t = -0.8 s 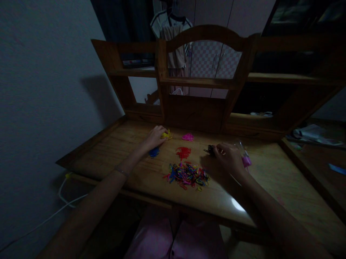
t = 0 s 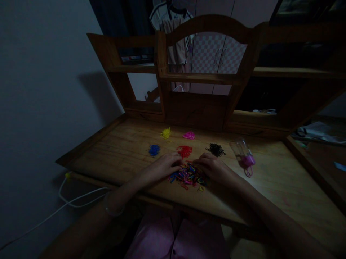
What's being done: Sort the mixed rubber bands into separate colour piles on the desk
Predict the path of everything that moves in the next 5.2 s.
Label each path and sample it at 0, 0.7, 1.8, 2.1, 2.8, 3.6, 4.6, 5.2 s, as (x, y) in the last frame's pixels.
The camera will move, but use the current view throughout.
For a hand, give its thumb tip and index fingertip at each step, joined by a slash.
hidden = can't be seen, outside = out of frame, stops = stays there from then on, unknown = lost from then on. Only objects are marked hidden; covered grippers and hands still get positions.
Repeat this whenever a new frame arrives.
left hand: (184, 168)/(184, 167) (184, 168)/(182, 168) (182, 183)/(187, 181) (182, 183)/(185, 182) (180, 183)/(181, 183) (182, 183)/(182, 183) (183, 182)/(186, 171) (178, 176)/(180, 165)
right hand: (200, 166)/(193, 164) (201, 167)/(198, 164) (195, 133)/(192, 132) (205, 148)/(201, 146) (202, 171)/(197, 169) (204, 167)/(200, 164) (169, 131)/(169, 130) (172, 138)/(167, 140)

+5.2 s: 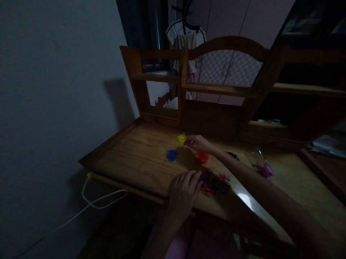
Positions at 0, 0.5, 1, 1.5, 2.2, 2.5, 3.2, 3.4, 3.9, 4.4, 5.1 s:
blue rubber band: hidden hidden hidden (190, 182) (193, 176) (191, 171) (176, 158) (171, 163) stops
left hand: (199, 183)/(201, 172) (185, 175)/(190, 169) (193, 185)/(194, 175) (190, 182)/(190, 181) (193, 176)/(193, 176) (192, 172)/(191, 172) (178, 159)/(176, 157) (174, 155)/(174, 150) (197, 185)/(195, 181) (193, 182)/(192, 181) (191, 174)/(192, 172)
right hand: (189, 145)/(184, 146) (231, 155)/(226, 151) (228, 161)/(222, 156) (227, 161)/(221, 157) (227, 162)/(221, 157) (227, 162)/(221, 157) (227, 162)/(220, 157) (227, 162)/(221, 158) (227, 163)/(220, 158) (228, 163)/(221, 159) (209, 177)/(203, 171)

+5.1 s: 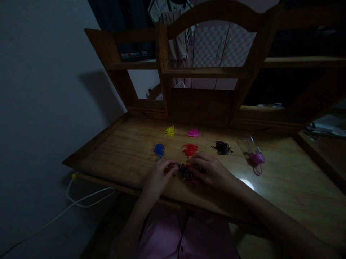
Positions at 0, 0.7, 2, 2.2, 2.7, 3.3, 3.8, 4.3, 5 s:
blue rubber band: (179, 166) (176, 163) (160, 153) hidden hidden hidden hidden hidden hidden
black rubber band: hidden hidden (186, 161) (187, 159) (188, 162) (189, 163) (217, 143) hidden hidden
blue rubber band: hidden hidden hidden hidden (186, 162) (187, 164) (164, 151) hidden hidden
left hand: (177, 167)/(179, 165) (172, 164)/(173, 163) (158, 154)/(161, 151) (162, 154)/(162, 151) (188, 165)/(188, 164) (187, 166)/(189, 165) (162, 153)/(163, 151) (180, 171)/(183, 168) (184, 169)/(184, 168)
right hand: (194, 170)/(187, 164) (181, 174)/(180, 170) (189, 162)/(188, 159) (190, 161)/(187, 156) (190, 164)/(189, 159) (190, 163)/(191, 161) (219, 141)/(217, 141) (221, 140)/(221, 141) (214, 141)/(216, 146)

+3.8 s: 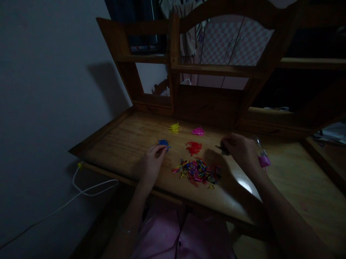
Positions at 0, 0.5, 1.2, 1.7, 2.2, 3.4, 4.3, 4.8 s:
black rubber band: hidden hidden (187, 167) (192, 157) (215, 142) hidden hidden hidden
left hand: (166, 149)/(167, 148) (183, 168)/(187, 165) (187, 167)/(187, 166) (192, 159)/(193, 159) (192, 160)/(193, 158) (201, 168)/(203, 167) (193, 163)/(193, 161) (192, 163)/(195, 162)
right hand: (224, 141)/(222, 141) (227, 140)/(225, 142) (220, 141)/(220, 146) (196, 167)/(191, 152) (218, 143)/(216, 140) (220, 143)/(220, 148) (211, 174)/(210, 171) (210, 172)/(209, 171)

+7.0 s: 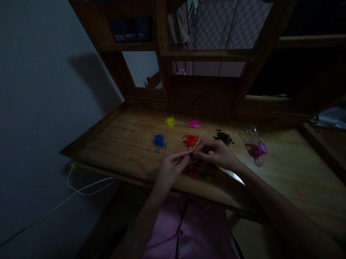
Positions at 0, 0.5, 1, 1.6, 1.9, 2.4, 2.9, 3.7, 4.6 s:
black rubber band: (192, 154) (193, 154) (192, 154) (219, 132) (223, 136) hidden hidden hidden hidden
left hand: (191, 156)/(192, 151) (192, 157)/(190, 154) (191, 156)/(187, 155) (188, 157)/(187, 149) (183, 161)/(187, 160) (180, 169)/(182, 170) (180, 165)/(182, 167) (179, 162)/(182, 162) (186, 159)/(191, 159)
right hand: (196, 154)/(196, 155) (196, 153)/(196, 155) (195, 155)/(193, 152) (221, 132)/(221, 131) (226, 135)/(226, 136) (208, 150)/(206, 150) (200, 165)/(199, 165) (203, 150)/(202, 151) (204, 146)/(201, 146)

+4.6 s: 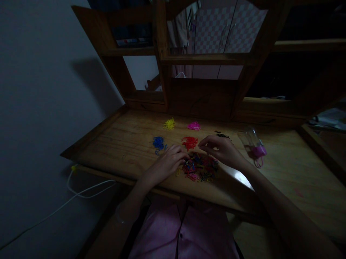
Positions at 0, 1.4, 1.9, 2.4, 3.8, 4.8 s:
black rubber band: hidden (191, 156) (191, 154) (224, 132) hidden hidden
left hand: (186, 161)/(191, 161) (189, 157)/(189, 157) (191, 154)/(187, 153) (182, 159)/(183, 162) (189, 171)/(193, 166) (186, 171)/(187, 167)
right hand: (203, 148)/(200, 148) (194, 161)/(188, 154) (193, 159)/(191, 157) (227, 135)/(227, 135) (206, 165)/(202, 160) (204, 166)/(203, 165)

